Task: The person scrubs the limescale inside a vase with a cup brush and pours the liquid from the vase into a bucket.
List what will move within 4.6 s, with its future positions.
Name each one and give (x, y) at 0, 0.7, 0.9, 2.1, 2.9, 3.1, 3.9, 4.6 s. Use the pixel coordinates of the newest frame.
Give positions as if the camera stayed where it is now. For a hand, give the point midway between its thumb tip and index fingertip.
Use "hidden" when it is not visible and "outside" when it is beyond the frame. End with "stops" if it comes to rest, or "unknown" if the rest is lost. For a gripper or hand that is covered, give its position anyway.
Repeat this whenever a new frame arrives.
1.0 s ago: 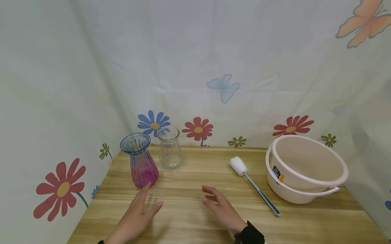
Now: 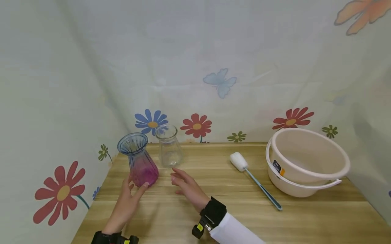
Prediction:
blue and purple glass vase: (140, 161) (140, 161) (140, 161) (139, 161) (146, 162) (149, 163) (172, 170) (196, 177)
left hand: (144, 174) (142, 164) (143, 160) (146, 155) (153, 152) (157, 152) (180, 158) (205, 166)
right hand: (176, 171) (166, 161) (165, 162) (164, 168) (172, 168) (175, 168) (188, 179) (204, 185)

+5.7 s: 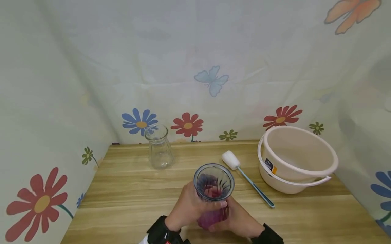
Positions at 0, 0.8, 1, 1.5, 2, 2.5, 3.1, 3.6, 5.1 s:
cup brush with white sponge head and blue handle: (246, 178) (246, 178) (246, 178) (246, 178) (246, 178) (246, 178) (246, 178) (246, 177) (245, 169)
left hand: (222, 187) (222, 191) (223, 192) (224, 196) stops
right hand: (214, 201) (212, 205) (212, 205) (214, 207) (222, 202) (243, 182) (249, 181) (251, 183) (254, 172)

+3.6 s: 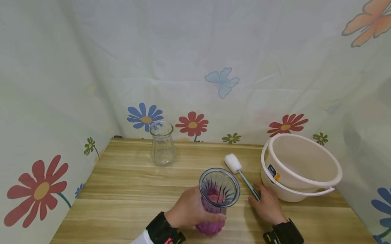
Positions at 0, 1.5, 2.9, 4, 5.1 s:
cup brush with white sponge head and blue handle: (247, 182) (247, 173) (244, 159) (261, 161) (249, 169)
right hand: (253, 187) (257, 177) (257, 153) (304, 145) (303, 142)

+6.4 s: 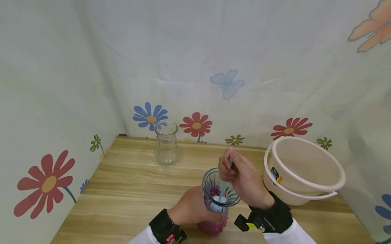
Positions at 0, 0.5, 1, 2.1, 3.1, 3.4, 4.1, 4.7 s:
cup brush with white sponge head and blue handle: (224, 186) (221, 194) (220, 194) (230, 186) (226, 192) (224, 197) (227, 189) (229, 185)
right hand: (232, 158) (219, 169) (213, 174) (242, 160) (229, 170) (223, 175) (237, 166) (243, 160)

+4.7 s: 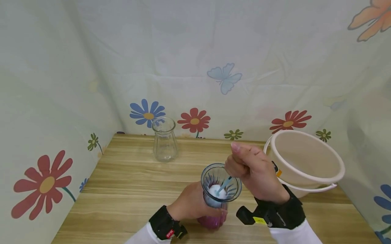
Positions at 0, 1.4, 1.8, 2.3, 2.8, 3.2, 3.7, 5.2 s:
cup brush with white sponge head and blue handle: (227, 182) (219, 194) (219, 192) (229, 182) (232, 180) (225, 182) (218, 189) (223, 180)
right hand: (241, 156) (217, 169) (225, 166) (248, 157) (252, 154) (241, 157) (226, 162) (234, 155)

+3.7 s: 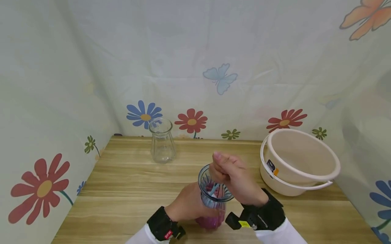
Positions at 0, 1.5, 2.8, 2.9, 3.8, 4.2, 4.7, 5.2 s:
cup brush with white sponge head and blue handle: (215, 188) (220, 180) (211, 190) (211, 190) (217, 180) (212, 188) (211, 192) (212, 193)
right hand: (222, 162) (230, 155) (210, 166) (210, 166) (223, 160) (210, 170) (205, 174) (206, 174)

